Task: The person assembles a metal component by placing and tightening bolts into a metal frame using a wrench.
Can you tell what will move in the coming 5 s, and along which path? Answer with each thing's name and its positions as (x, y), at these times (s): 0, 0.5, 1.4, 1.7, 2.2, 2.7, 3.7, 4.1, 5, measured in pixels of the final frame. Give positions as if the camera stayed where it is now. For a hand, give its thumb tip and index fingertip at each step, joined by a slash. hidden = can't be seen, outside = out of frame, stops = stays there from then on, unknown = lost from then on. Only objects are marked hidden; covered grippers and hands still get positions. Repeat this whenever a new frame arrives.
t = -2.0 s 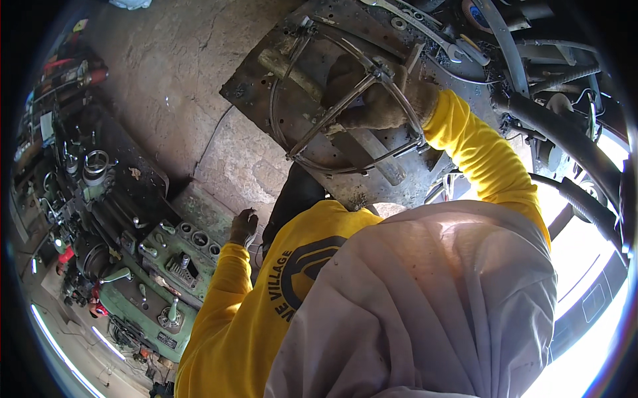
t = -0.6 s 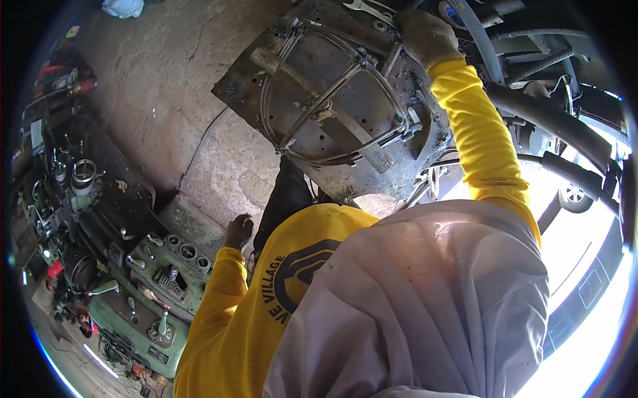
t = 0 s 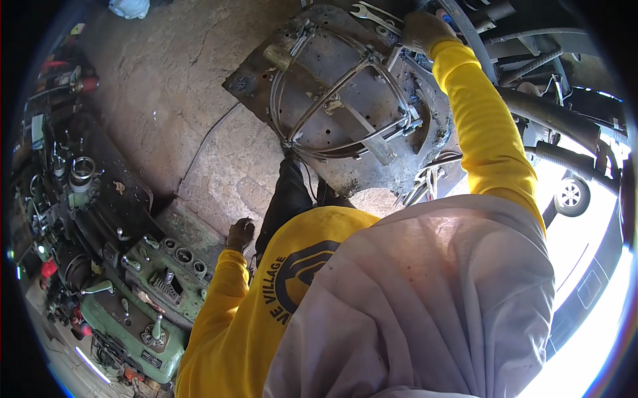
large silver open-end wrench: (387, 22) (387, 16) (371, 84) (365, 90) (331, 60) (370, 81) (332, 59) (383, 40) (389, 35)
right hand: (408, 29)/(408, 27) (412, 32)/(412, 30) (409, 86)/(401, 75) (392, 88)/(390, 78) (341, 30)/(332, 22) (403, 85)/(395, 54) (342, 9)/(331, 3) (401, 54)/(419, 55) (356, 107)/(348, 93)

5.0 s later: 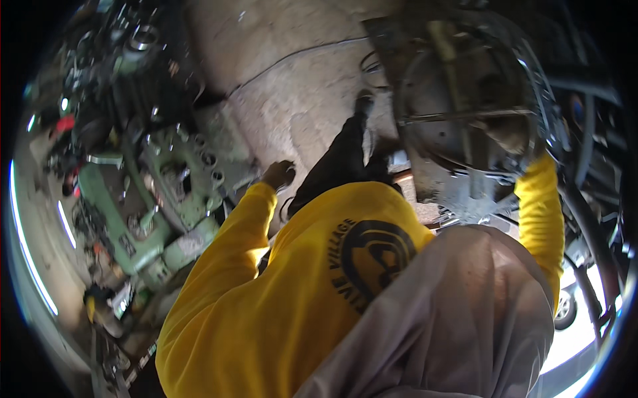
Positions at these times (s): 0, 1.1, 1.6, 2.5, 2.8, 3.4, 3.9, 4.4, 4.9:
large silver open-end wrench: (533, 88) (529, 80) (536, 74) (489, 116) (480, 79) (511, 118) (494, 124) (477, 71) (501, 115)
steel hex nut: (466, 114) (466, 114) (466, 114) (461, 112) (449, 105) (456, 107) (455, 105) (450, 102) (453, 109)
left hand: (292, 169)/(291, 164) (308, 194)/(304, 182) (304, 191)/(302, 179) (299, 187)/(298, 177) (301, 182)/(300, 171) (301, 179)/(300, 174) (303, 179)/(300, 171) (300, 184)/(301, 174) (303, 180)/(301, 167)
right hand: (469, 124)/(468, 107) (532, 104)/(538, 91) (543, 104)/(545, 95) (515, 131)/(513, 124) (512, 56)/(507, 46) (539, 138)/(535, 113) (519, 137)/(522, 126) (500, 31)/(491, 16) (540, 135)/(540, 118)

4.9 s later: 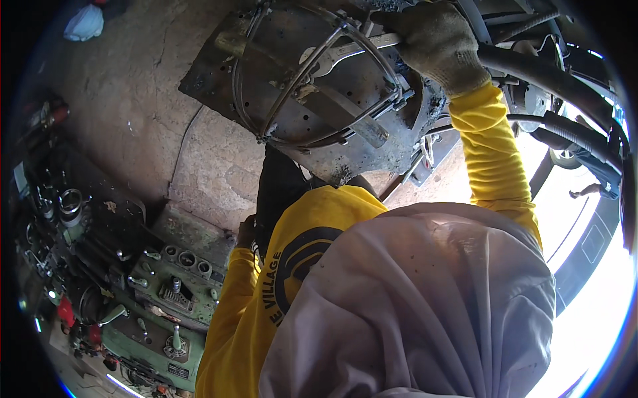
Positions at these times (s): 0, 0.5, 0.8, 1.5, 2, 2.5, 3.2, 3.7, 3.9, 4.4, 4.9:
large silver open-end wrench: (354, 49) (336, 62) (280, 13) (341, 62) (339, 63) outside (376, 1) stops
left hand: (263, 224)/(255, 215) (263, 220)/(255, 211) (249, 200)/(247, 195) (239, 78)/(252, 48) (255, 87)/(283, 53) (252, 77)/(279, 47) (271, 57)/(274, 29) (269, 54)/(267, 40) (271, 57)/(270, 47) (287, 63)/(283, 51) (297, 53)/(267, 35)
right hand: (404, 33)/(392, 18) (393, 45)/(375, 32) outside (400, 54)/(384, 36) (386, 53)/(371, 39) outside (342, 37)/outside (303, 91)/(287, 74) (305, 85)/(290, 76) (309, 85)/(292, 74) (310, 86)/(301, 67)

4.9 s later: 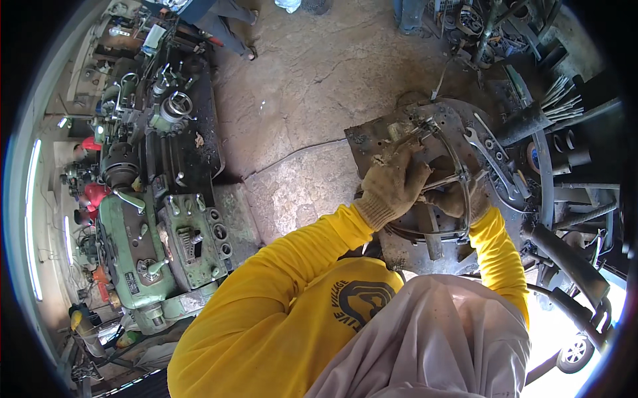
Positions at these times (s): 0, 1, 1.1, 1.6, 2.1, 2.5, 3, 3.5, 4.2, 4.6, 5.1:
left hand: (428, 171)/(419, 147) (416, 173)/(419, 163) (418, 173)/(419, 160) (421, 174)/(418, 153) (421, 177)/(419, 159) (426, 173)/(422, 149) (422, 174)/(418, 154) (396, 200)/(396, 181) (410, 208)/(399, 215) (412, 202)/(408, 210) (417, 207)/(419, 205)
right hand: (420, 195)/(423, 180) (421, 195)/(416, 182) (422, 201)/(420, 183) (421, 198)/(418, 183) (425, 192)/(421, 175) (426, 196)/(421, 179) (430, 189)/(424, 176) (433, 186)/(434, 168) (421, 187)/(418, 161) (420, 187)/(418, 179) (434, 174)/(439, 133)

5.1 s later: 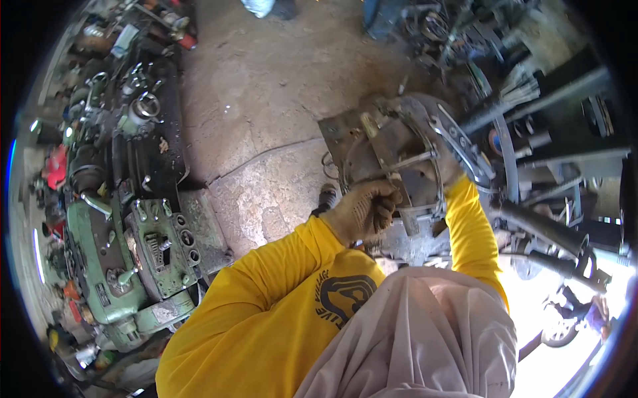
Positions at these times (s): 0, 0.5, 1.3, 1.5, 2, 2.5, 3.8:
left hand: (392, 187)/(393, 185) (349, 191)/(355, 176) (397, 186)/(401, 141) (401, 184)/(403, 146) (395, 178)/(398, 140) (398, 137)/(399, 136) (392, 133)/(391, 136)
right hand: (405, 156)/(408, 119) (452, 160)/(453, 147) (447, 185)/(452, 184) (446, 184)/(455, 185) (448, 193)/(452, 185) (434, 179)/(447, 181) (506, 191)/(483, 178)

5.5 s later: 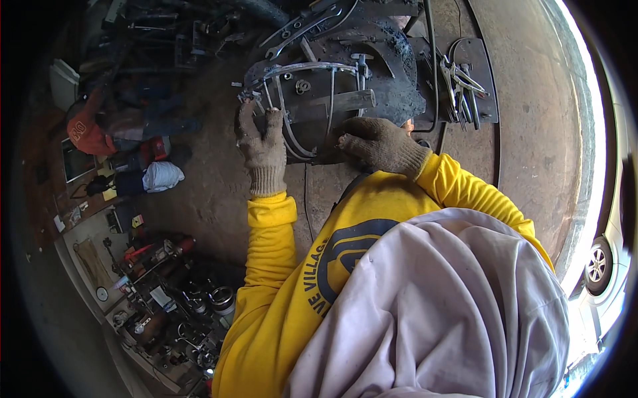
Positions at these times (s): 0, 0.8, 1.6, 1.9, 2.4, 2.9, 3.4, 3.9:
left hand: (278, 111)/(251, 101) (256, 119)/(246, 116) (261, 122)/(255, 117) (261, 115)/(254, 108) (267, 119)/(259, 111) (307, 110)/(263, 88) (308, 114)/(271, 93) (291, 118)/(271, 105)
right hand: (342, 141)/(341, 135) (354, 144)/(360, 141) (345, 137)/(349, 131) (334, 137)/(338, 133) (338, 93)/(344, 82) (365, 52)/(364, 48) (396, 77)/(390, 70) (402, 98)/(396, 92)

